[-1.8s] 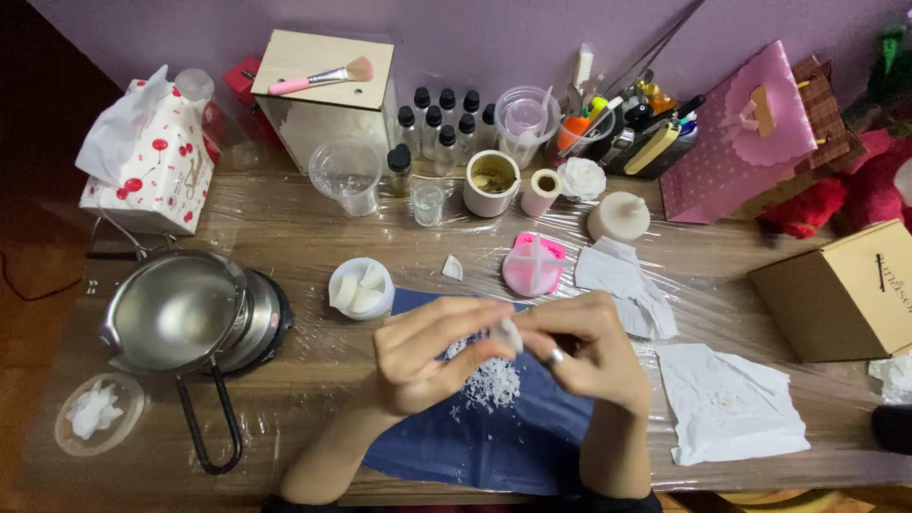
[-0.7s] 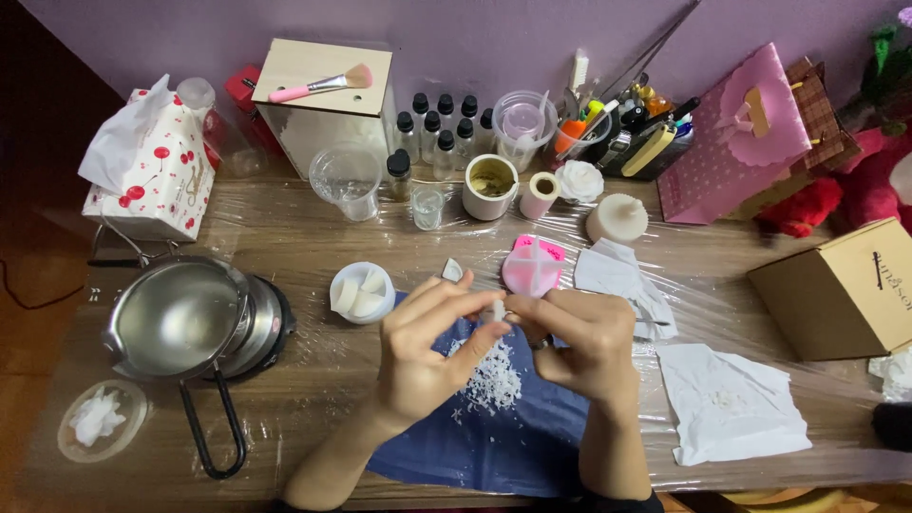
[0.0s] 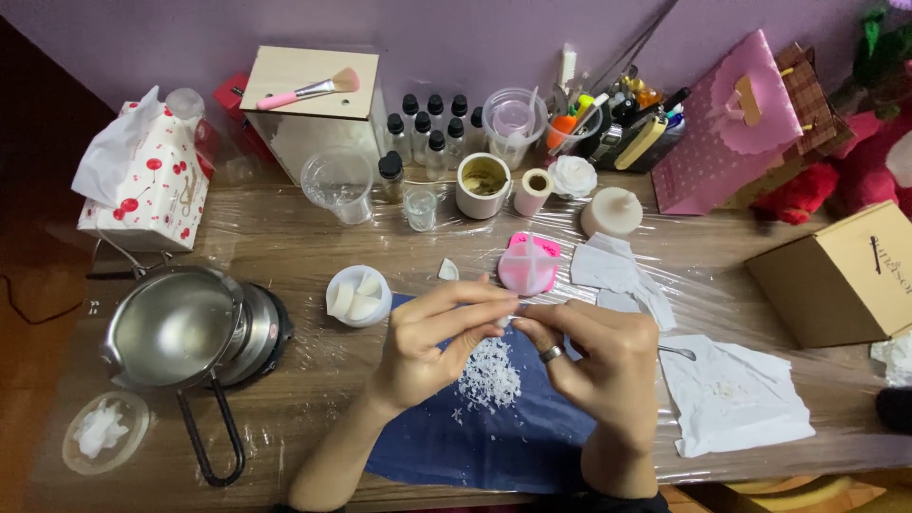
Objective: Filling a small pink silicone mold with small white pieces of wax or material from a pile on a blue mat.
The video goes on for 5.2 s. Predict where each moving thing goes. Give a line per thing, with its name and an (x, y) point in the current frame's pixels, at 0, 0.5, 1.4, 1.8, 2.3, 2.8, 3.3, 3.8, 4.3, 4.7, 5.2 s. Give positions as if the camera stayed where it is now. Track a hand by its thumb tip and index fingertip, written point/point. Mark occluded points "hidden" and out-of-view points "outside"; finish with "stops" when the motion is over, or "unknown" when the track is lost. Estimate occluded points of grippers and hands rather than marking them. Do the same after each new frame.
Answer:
white triangular wax piece with a carved hole: (504, 318) (498, 327) (509, 336) (511, 373) (502, 402) (500, 412) (477, 379) (483, 352) (491, 347) (499, 368) (502, 403)
thin metal carving tool: (598, 338) (608, 364) (603, 347) hidden hidden hidden (582, 356) (594, 356) (601, 358) (585, 349) (568, 356)
left hand: (498, 321)/(512, 304) (493, 324)/(505, 309) (504, 364)/(507, 321) (499, 391)/(518, 348) (494, 407)/(521, 379) (497, 429)/(512, 393) (484, 395)/(492, 357) (504, 373)/(492, 336) (505, 370)/(501, 325) (503, 393)/(507, 345) (498, 425)/(516, 375)
right hand: (520, 322)/(523, 319) (519, 332)/(520, 319) (538, 339)/(535, 351) (521, 370)/(490, 393) (512, 372)/(519, 399) (502, 376)/(514, 394) (526, 382)/(523, 373) (540, 370)/(517, 370) (535, 370)/(543, 372) (536, 369)/(514, 360) (525, 392)/(539, 404)

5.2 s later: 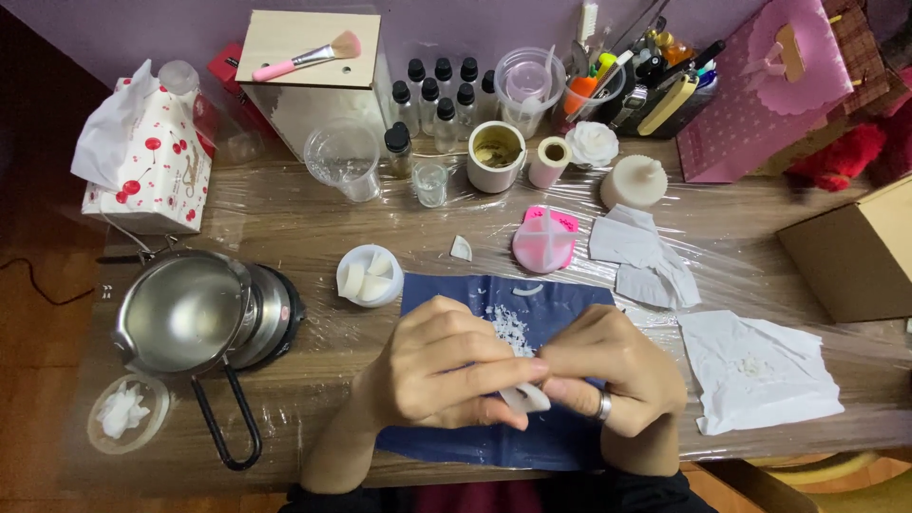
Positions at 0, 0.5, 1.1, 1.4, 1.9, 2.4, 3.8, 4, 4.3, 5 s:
white triangular wax piece with a carved hole: (526, 398) (526, 431) (529, 423) (528, 414) (518, 385) (529, 377) (503, 354) (491, 343) (505, 357) (510, 351)
thin metal carving tool: (596, 346) (576, 355) (573, 347) (576, 340) (576, 329) hidden hidden hidden hidden hidden
left hand: (522, 422)/(540, 368) (521, 443)/(543, 407) (525, 438)/(539, 401) (526, 429)/(537, 388) (521, 408)/(525, 352) (533, 399)/(541, 344) (495, 389)/(507, 319) (494, 380)/(491, 310) (516, 383)/(502, 314) (519, 377)/(524, 322)
right hand: (551, 387)/(564, 396) (550, 406)/(552, 412) (553, 384)/(564, 400) (554, 375)/(558, 391) (546, 358)/(518, 354) (545, 369)/(542, 376) (519, 332)/(541, 356) (532, 346)/(496, 331) (539, 346)/(502, 350) (551, 364)/(558, 364)

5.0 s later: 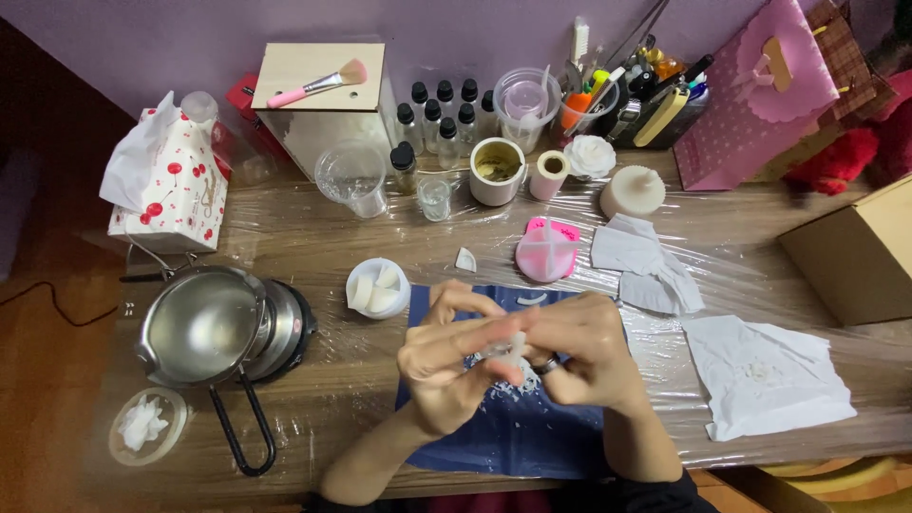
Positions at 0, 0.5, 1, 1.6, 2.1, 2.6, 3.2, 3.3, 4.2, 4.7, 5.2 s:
white triangular wax piece with a carved hole: (504, 349) (492, 335) (443, 304) (492, 312) (527, 316) (495, 312) (498, 315) (499, 315) (498, 323) (492, 328) (491, 329)
thin metal carving tool: hidden (582, 335) (594, 351) (600, 341) (614, 346) (588, 348) (589, 344) (591, 343) (578, 341) (586, 339) (586, 344)
left hand: (514, 373)/(517, 322) (500, 354)/(500, 312) (421, 313)/(456, 300) (473, 317)/(503, 296) (521, 329)/(515, 305) (486, 322)/(491, 293) (508, 330)/(501, 304) (510, 329)/(504, 306) (498, 337)/(497, 324) (497, 342)/(492, 321) (500, 330)/(498, 300)
right hand: (548, 363)/(553, 363) (527, 337)/(499, 305) (570, 353)/(517, 334) (549, 333)/(539, 325) (547, 329)/(550, 301) (563, 349)/(519, 290) (558, 351)/(512, 293) (561, 358)/(514, 294) (523, 337)/(507, 301) (560, 350)/(508, 301) (560, 362)/(505, 310)

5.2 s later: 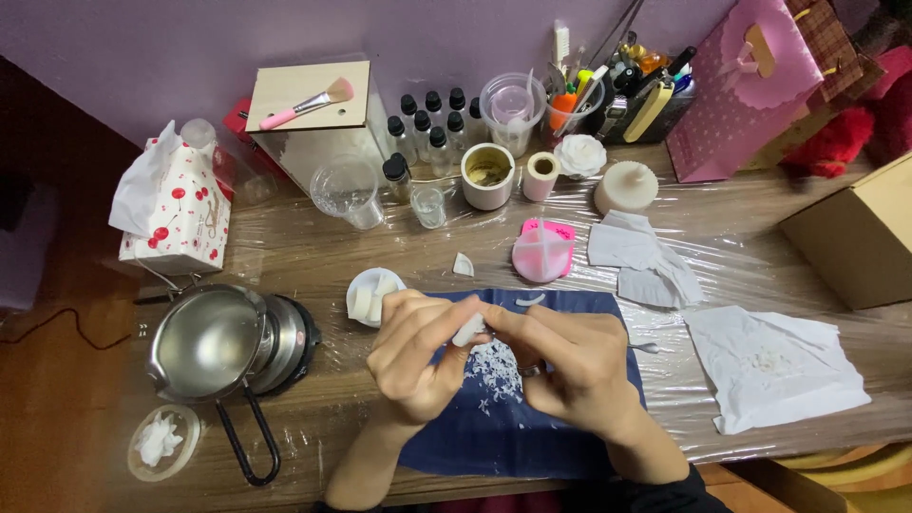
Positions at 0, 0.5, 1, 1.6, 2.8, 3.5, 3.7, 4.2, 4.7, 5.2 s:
white triangular wax piece with a carved hole: (469, 331) (467, 350) (463, 346) (468, 340) (474, 342) (459, 343) (475, 346) (498, 368) (487, 366) (485, 353)
thin metal carving tool: (567, 341) (557, 349) (555, 345) (574, 347) (590, 358) (600, 355) (580, 366) (581, 371) (571, 358) (574, 352)
left hand: (478, 332)/(474, 302) (480, 360)/(474, 325) (471, 358)/(476, 324) (478, 364)/(475, 334) (463, 358)/(491, 338) (454, 355)/(480, 339) (466, 366)/(491, 334) (494, 386)/(482, 343) (504, 382)/(476, 351) (502, 367)/(474, 346)
right hand: (545, 360)/(484, 312) (544, 387)/(470, 328) (540, 377)/(469, 329) (531, 331)/(476, 318) (543, 355)/(519, 349) (538, 350)/(533, 336) (519, 374)/(500, 328) (565, 405)/(482, 345) (544, 357)/(488, 341) (540, 334)/(486, 326)

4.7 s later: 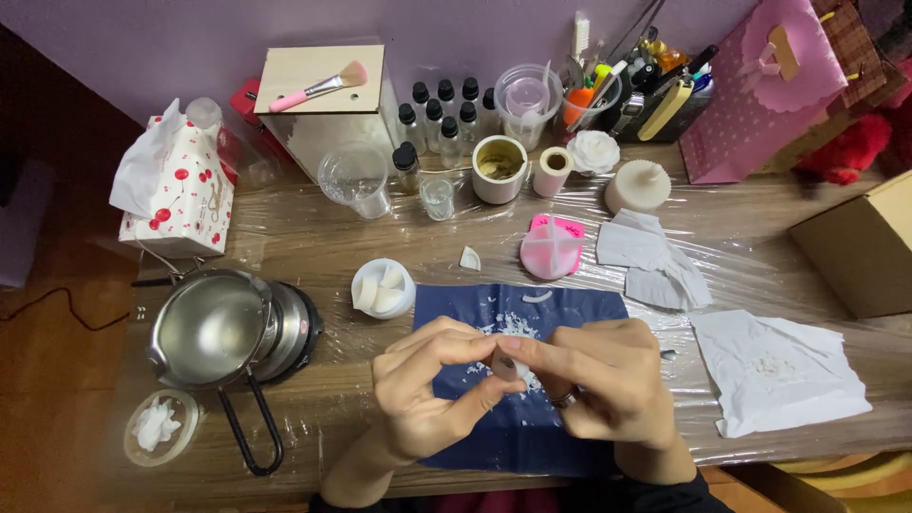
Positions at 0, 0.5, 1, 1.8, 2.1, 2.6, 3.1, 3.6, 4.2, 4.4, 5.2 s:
white triangular wax piece with a carved hole: (504, 365) (502, 351) (525, 347) (503, 372) (508, 376) (462, 276) (443, 222) (452, 220) hidden hidden hidden
thin curved white wax piece: (537, 298) (537, 298) (537, 298) (537, 298) (537, 298) (537, 298) (537, 298) (537, 298) (537, 298) (537, 298) (514, 248)
thin metal carving tool: (590, 359) (593, 353) (587, 340) hidden hidden (619, 333) (611, 336) (624, 323) (632, 313) (636, 314) (625, 298)
left hand: (522, 381)/(494, 349) (519, 366)/(491, 344) (534, 395)/(511, 324) (525, 406)/(501, 345) (530, 396)/(498, 351) (468, 291)/(461, 263) (447, 217)/(449, 235) (453, 223)/(463, 205) (444, 257)/(460, 232) (448, 258)/(458, 254) (515, 262)/(520, 226)
right hand: (560, 357)/(506, 339) (557, 334)/(503, 324) (574, 353)/(532, 321) (530, 348)/(504, 334) (530, 357)/(501, 337) (591, 348)/(511, 309) (522, 346)/(517, 338) (559, 320)/(551, 315) (561, 328)/(570, 304) (568, 319)/(575, 300) (579, 287)/(561, 259)

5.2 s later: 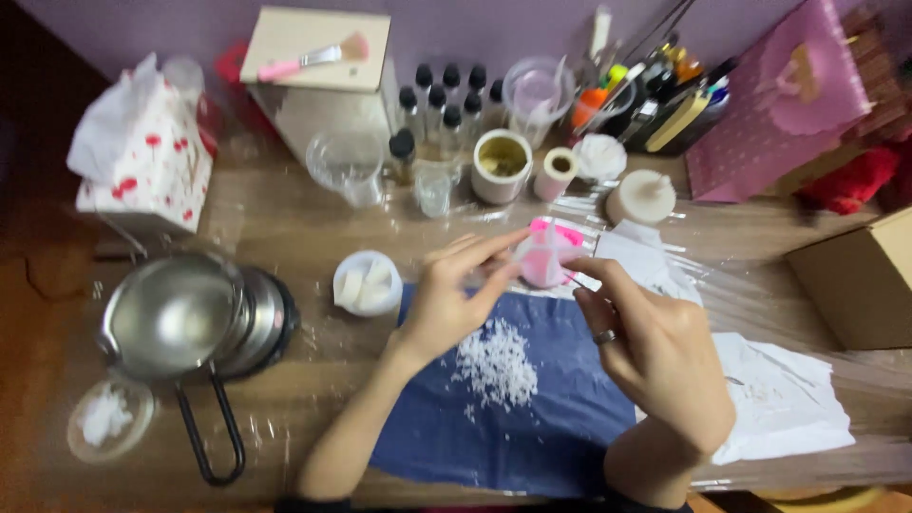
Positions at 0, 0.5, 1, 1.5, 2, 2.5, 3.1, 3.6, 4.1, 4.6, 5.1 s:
thin curved white wax piece: (519, 252) (480, 270) (477, 264) (479, 282) (505, 309) (502, 336) (503, 342) (484, 327) (480, 344) (475, 363) (476, 387)
thin metal carving tool: (637, 316) (622, 330) (594, 332) (587, 320) (578, 333) (582, 333) (599, 332) (565, 330) (559, 343) (552, 357) (544, 373)
left hand: (518, 268)/(528, 229) (477, 272)/(495, 221) (475, 281)/(476, 225) (482, 286)/(502, 261) (507, 313)/(501, 300) (494, 329)/(489, 329) (494, 329)/(490, 332) (486, 319)/(488, 285) (484, 371)/(514, 355) (477, 368)/(473, 335) (486, 377)/(487, 359)
right hand: (587, 300)/(570, 268) (550, 318)/(546, 314) (543, 315)/(529, 311) (531, 322)/(523, 312) (530, 341)/(515, 290) (526, 334)/(500, 312) (527, 328)/(495, 314) (554, 356)/(483, 318) (499, 357)/(468, 355) (506, 370)/(470, 350) (509, 403)/(498, 396)

